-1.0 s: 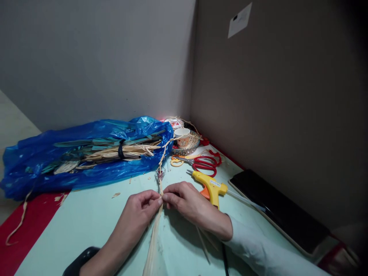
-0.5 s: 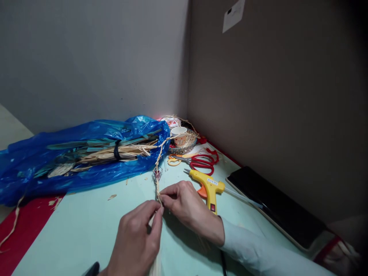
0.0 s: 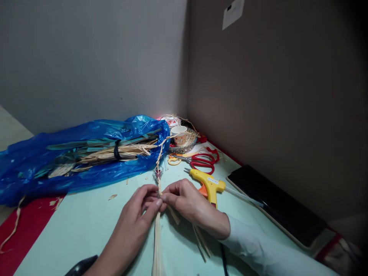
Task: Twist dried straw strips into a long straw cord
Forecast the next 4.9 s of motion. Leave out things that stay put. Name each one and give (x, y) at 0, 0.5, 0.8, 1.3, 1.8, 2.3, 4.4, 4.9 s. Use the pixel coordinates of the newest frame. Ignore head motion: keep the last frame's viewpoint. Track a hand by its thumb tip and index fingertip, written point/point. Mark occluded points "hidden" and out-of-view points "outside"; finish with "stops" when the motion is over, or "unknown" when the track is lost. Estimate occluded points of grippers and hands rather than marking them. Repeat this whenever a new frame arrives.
wide dried straw strip: hidden hidden hidden hidden hidden hidden (121, 144) (118, 136)
left hand: (178, 197)/(177, 196) (180, 197)/(178, 207) (181, 199)/(176, 210) (178, 196)/(174, 207) (179, 197)/(177, 208) (178, 194)/(173, 208) (182, 202)/(179, 204) (183, 199)/(178, 202)
right hand: (180, 196)/(177, 208) (184, 197)/(187, 209) (185, 212)/(182, 214) (170, 223)/(175, 224) (180, 205)/(189, 219) (183, 207)/(190, 218) (144, 131)/(146, 134) (137, 118)/(133, 110)

